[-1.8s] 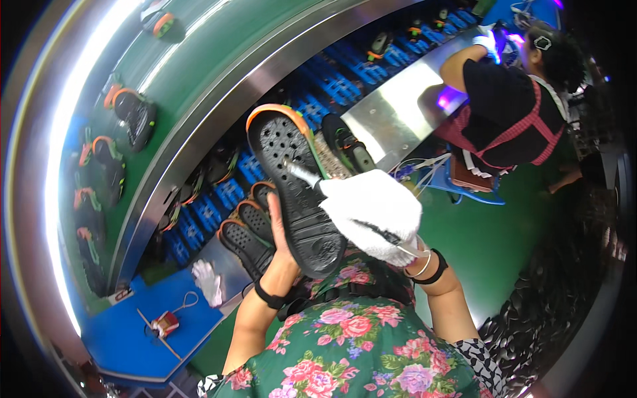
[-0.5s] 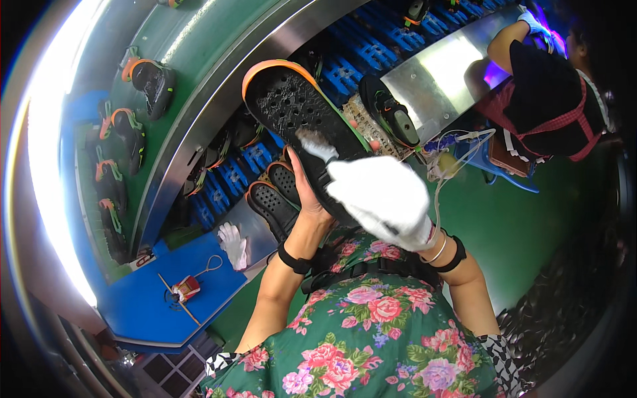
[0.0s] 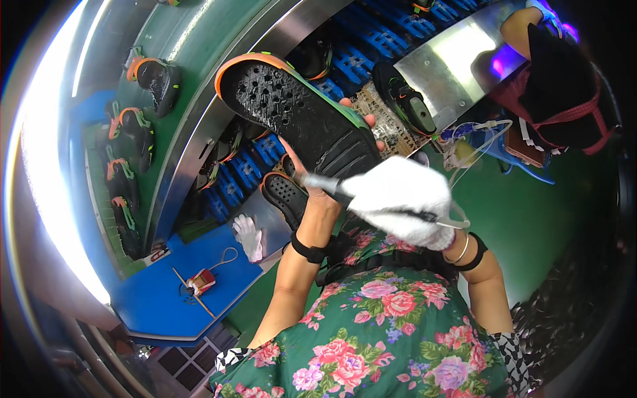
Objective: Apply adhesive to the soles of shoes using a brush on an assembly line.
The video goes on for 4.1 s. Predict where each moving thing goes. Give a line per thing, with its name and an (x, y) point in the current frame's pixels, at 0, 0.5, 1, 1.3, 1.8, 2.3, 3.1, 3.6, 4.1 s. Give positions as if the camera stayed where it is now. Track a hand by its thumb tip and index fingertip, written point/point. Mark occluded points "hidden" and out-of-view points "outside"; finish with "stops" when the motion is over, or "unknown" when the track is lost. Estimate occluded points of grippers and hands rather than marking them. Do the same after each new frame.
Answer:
adhesive brush with feed tube: (343, 188) (350, 201) (358, 179) (354, 216) (363, 197) (355, 199) (399, 91) (361, 198) (408, 193)
black sole with orange-green trim: (301, 121) (292, 116) (312, 110) (321, 105) (369, 119) (368, 111) (364, 129) (344, 106) (279, 114)
left hand: (275, 132)/(348, 100) (263, 133)/(326, 89) (269, 129)/(343, 97) (269, 120)/(352, 95) (321, 113)/(359, 113) (314, 107)/(351, 106) (324, 126)/(370, 123) (305, 111)/(357, 102) (247, 123)/(310, 102)
right hand: (367, 211)/(355, 203) (365, 225)/(354, 216) (375, 211)/(366, 202) (380, 233)/(369, 227) (386, 226)/(373, 216) (378, 217)/(368, 209) (401, 126)/(389, 113) (379, 213)/(366, 200) (427, 196)/(430, 185)

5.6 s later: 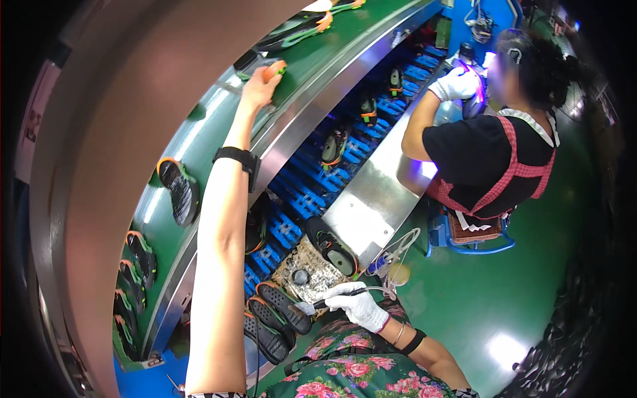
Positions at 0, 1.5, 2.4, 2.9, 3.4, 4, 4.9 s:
adhesive brush with feed tube: (326, 301) (254, 297) (256, 300) (260, 316) (273, 309) (279, 320) (291, 326)
black sole with orange-green trim: (259, 68) (280, 299) (279, 298) (274, 287) (274, 282) (249, 285) (241, 284)
left hand: (271, 78)/(258, 71) (243, 300)/(268, 279) (261, 303)/(283, 291) (257, 301)/(289, 290) (245, 294)/(287, 278) (230, 296)/(271, 280) (224, 291)/(263, 281)
right hand: (329, 302)/(322, 296) (272, 316)/(263, 307) (275, 326)/(258, 316) (278, 332)/(262, 324) (288, 329)/(274, 322) (292, 336)/(282, 331) (305, 340)/(294, 335)

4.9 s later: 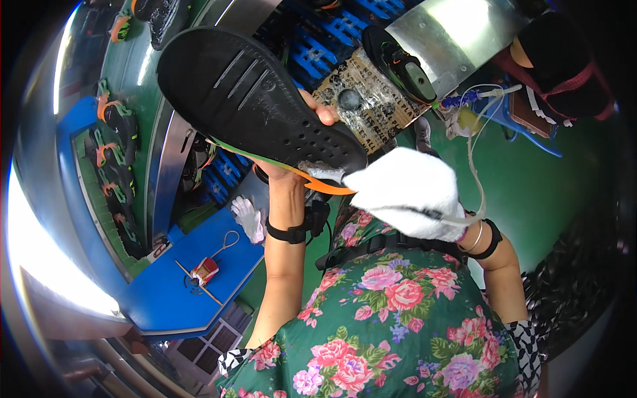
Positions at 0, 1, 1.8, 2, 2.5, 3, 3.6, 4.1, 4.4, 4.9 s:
adhesive brush with feed tube: (352, 181) (364, 178) (354, 177) (375, 159) (386, 165) (381, 157) (381, 207) (410, 173) (412, 105) (415, 105)
black sole with orange-green trim: (261, 109) (255, 98) (271, 81) (269, 81) (274, 71) (308, 76) (374, 94) (368, 102) (362, 108) (350, 98)
left hand: (230, 127)/(302, 99) (232, 121)/(300, 89) (232, 105)/(314, 68) (238, 104)/(314, 70) (258, 90)/(321, 74) (243, 82)/(340, 66) (303, 56)/(389, 76) (319, 64)/(387, 81) (335, 95)/(371, 91) (291, 119)/(337, 96)
right hand: (372, 207)/(360, 197) (386, 199)/(378, 189) (381, 204)/(377, 196) (396, 188)/(394, 179) (406, 173)/(405, 162) (394, 188)/(383, 183) (411, 231)/(399, 225) (421, 179)/(418, 170) (428, 120)/(423, 108) (428, 138)/(430, 124)

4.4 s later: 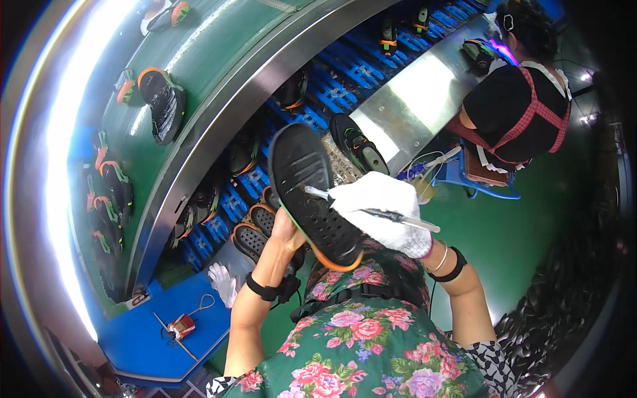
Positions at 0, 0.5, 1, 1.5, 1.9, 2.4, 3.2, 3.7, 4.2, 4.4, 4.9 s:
adhesive brush with feed tube: (338, 199) (336, 201) (321, 168) (297, 205) (303, 192) (295, 223) (310, 227) (312, 249) (321, 231) (316, 265) (318, 249)
black sole with orange-green trim: (313, 197) (303, 188) (318, 190) (293, 185) (271, 180) (263, 163) (254, 172) (257, 173) (272, 164) (279, 164) (313, 175)
left hand: (292, 187)/(320, 183) (258, 206)/(293, 188) (287, 203)/(328, 185) (274, 205)/(312, 182) (265, 196)/(306, 164) (258, 179)/(292, 142) (255, 179)/(267, 143) (260, 175)/(280, 143) (230, 188)/(292, 143) (237, 180)/(310, 149) (260, 185)/(301, 174)
right hand: (351, 208)/(346, 200) (348, 222)/(344, 214) (329, 218)/(312, 198) (319, 234)/(300, 214) (322, 230)/(303, 214) (314, 250)/(295, 236) (326, 256)/(308, 247) (333, 266)/(325, 257) (335, 254)/(326, 246) (338, 282)/(326, 275) (336, 272)/(321, 266)

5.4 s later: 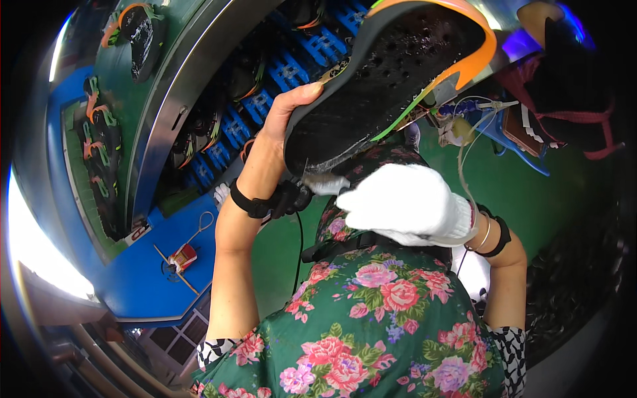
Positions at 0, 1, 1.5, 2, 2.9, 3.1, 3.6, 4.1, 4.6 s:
adhesive brush with feed tube: (353, 190) (399, 180) (408, 157) (375, 152) (380, 135) (374, 131) (387, 112) (315, 139) (304, 94)
black sole with orange-green trim: (383, 85) (294, 89) (246, 99) outside outside stops
black sole with orange-green trim: hidden hidden hidden hidden hidden hidden (268, 138) (321, 172) (321, 130)
left hand: (306, 83)/(346, 82) (252, 98)/(324, 82) (238, 145)/(278, 133) (117, 23)/outside unknown
right hand: (369, 221)/(351, 215) (419, 189)/(423, 181) (422, 161)/(417, 151) (380, 154)/(370, 141) (382, 134)/(373, 123) (367, 134)/(358, 126) (402, 117)/(393, 98) (333, 151)/(324, 129) (348, 137)/(328, 102)

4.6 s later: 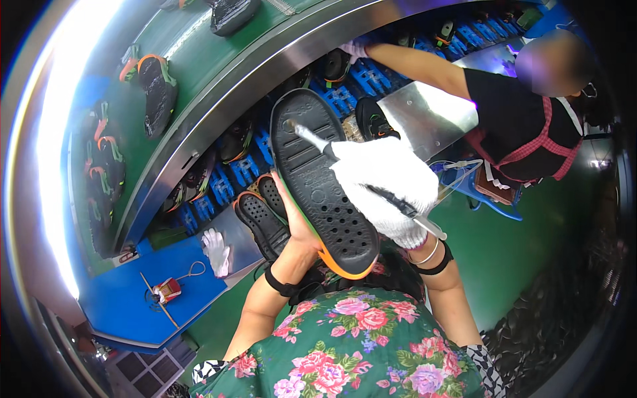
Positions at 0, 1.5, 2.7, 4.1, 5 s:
adhesive brush with feed tube: (330, 150) (333, 158) (348, 202) (361, 201) (353, 199)
black sole with orange-green trim: (323, 184) (312, 168) (308, 137) (293, 123) (302, 110)
left hand: (270, 177)/(317, 150) (281, 175)/(322, 166) (283, 156)/(338, 140) (265, 131)/(328, 125) (250, 131)/(341, 111)
right hand: (356, 183)/(347, 157) (353, 190)/(341, 173) (364, 226)/(358, 212) (375, 220)/(371, 209) (365, 231)/(357, 222)

